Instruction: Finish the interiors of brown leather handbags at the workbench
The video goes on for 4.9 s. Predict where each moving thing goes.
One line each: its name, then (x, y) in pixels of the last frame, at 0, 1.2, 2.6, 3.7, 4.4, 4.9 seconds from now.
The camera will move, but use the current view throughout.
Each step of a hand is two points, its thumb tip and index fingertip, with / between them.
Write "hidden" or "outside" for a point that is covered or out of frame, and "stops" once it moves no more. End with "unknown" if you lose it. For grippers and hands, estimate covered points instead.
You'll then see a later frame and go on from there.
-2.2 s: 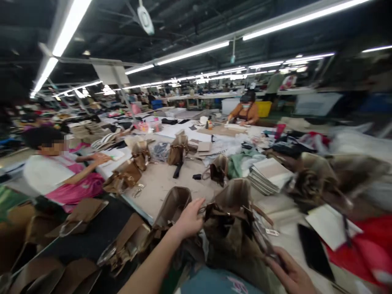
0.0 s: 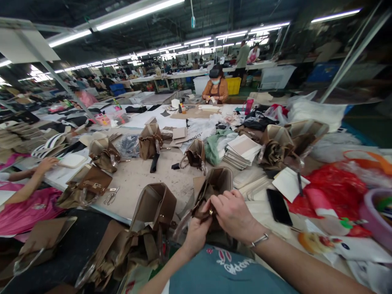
left hand: (211, 217)/(210, 201) (190, 200)/(194, 191) (200, 200)/(202, 196) (200, 199)/(202, 192) (198, 195)/(198, 190) (197, 195)/(197, 188)
right hand: (217, 207)/(216, 206) (219, 187)/(216, 190) (212, 199)/(214, 201) (210, 198)/(209, 201) (220, 182)/(221, 184) (223, 189)/(217, 187)

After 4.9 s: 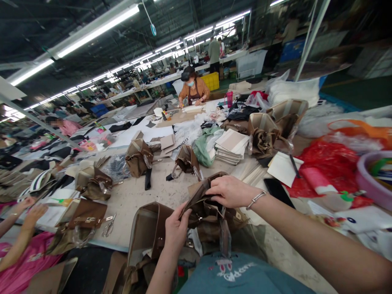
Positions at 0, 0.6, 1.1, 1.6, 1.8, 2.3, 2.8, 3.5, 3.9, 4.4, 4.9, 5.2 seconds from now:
brown leather handbag: (213, 216) (212, 216) (213, 215) (214, 215) (214, 215) (216, 214) (215, 213) (218, 213) (219, 213) (219, 211) stops
left hand: (189, 211)/(189, 202) (188, 213)/(189, 206) (189, 210)/(181, 198) (193, 207)/(194, 198) (192, 206)/(194, 200) (194, 202)/(196, 196) (191, 198)/(195, 194) (196, 190)/(196, 192) (201, 187)/(202, 186) (199, 186)/(200, 189) (204, 183)/(203, 183) (205, 182)/(202, 186)
right hand: (213, 198)/(207, 197) (208, 189)/(212, 190) (207, 186)/(212, 188) (209, 184)/(212, 187) (210, 184)/(213, 187) (209, 184)/(212, 185) (208, 183)/(210, 185) (211, 184)/(209, 178) (218, 180)/(215, 176) (218, 177)/(216, 172) (229, 188)/(227, 174) (232, 193)/(232, 176)

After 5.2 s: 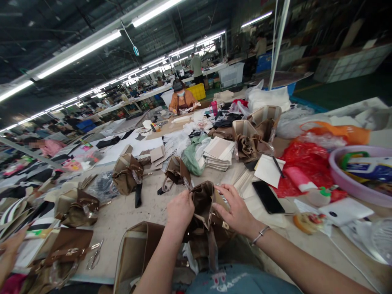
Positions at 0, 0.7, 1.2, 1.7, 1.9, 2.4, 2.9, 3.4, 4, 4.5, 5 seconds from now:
brown leather handbag: (207, 222) (195, 221) (205, 227) (205, 228) (200, 236) (204, 236) (198, 231) stops
left hand: (191, 195)/(190, 199) (190, 188)/(188, 194) (179, 199)/(177, 208) unknown
right hand: (217, 204)/(215, 187) (204, 245)/(201, 230) (221, 211)/(220, 208) (211, 197)/(214, 196) (209, 207)/(211, 206) (208, 211)/(207, 208) (206, 205)/(206, 206) (197, 206)/(196, 199) (198, 201)/(200, 203) (197, 202)/(203, 206) (189, 202)/(192, 199)

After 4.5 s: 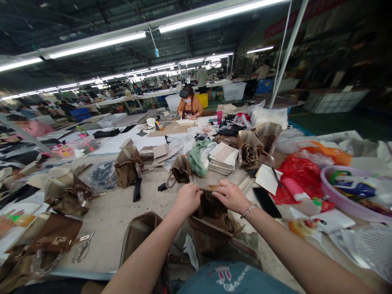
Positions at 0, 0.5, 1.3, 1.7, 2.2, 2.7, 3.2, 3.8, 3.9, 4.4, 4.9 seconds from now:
left hand: (201, 192)/(199, 196) (200, 193)/(199, 197) (195, 190)/(193, 193) (195, 189)/(193, 193) (181, 199)/(188, 179) (198, 194)/(201, 184) (198, 192)/(200, 185) (195, 191)/(195, 192) stops
right hand: (214, 194)/(217, 199) (205, 194)/(206, 192) (207, 193)/(211, 196) (203, 197)/(205, 190) (205, 193)/(210, 194) (210, 195)/(215, 196) (204, 197)/(204, 191) (202, 192)/(207, 192) (201, 192)/(206, 193) (198, 196)/(199, 190) (204, 186)/(201, 192)

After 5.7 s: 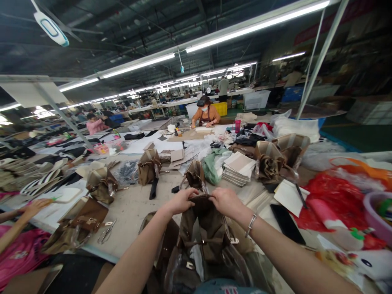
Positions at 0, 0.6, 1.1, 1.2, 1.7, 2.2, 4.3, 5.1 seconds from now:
brown leather handbag: (206, 237) (220, 236) (226, 235) (226, 235) (222, 234) stops
left hand: (193, 205)/(199, 196) (206, 205)/(210, 203) (210, 200)/(215, 198) (210, 199)/(214, 198) (209, 198)/(213, 198) (209, 196)/(208, 198) (209, 195)/(208, 197) (207, 193)/(206, 194)
right hand: (211, 198)/(214, 200) (218, 203)/(215, 199) (222, 198)/(219, 195) (221, 198)/(219, 195) (219, 198)/(220, 197) (217, 196)/(217, 195) (217, 196)/(215, 192) (213, 199)/(213, 190)

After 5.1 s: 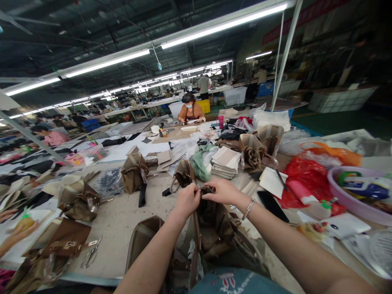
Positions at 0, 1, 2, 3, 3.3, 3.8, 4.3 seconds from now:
right hand: (204, 196)/(204, 187) (206, 189)/(206, 191) (205, 188)/(207, 190) (202, 194)/(207, 193) (207, 193)/(206, 195) stops

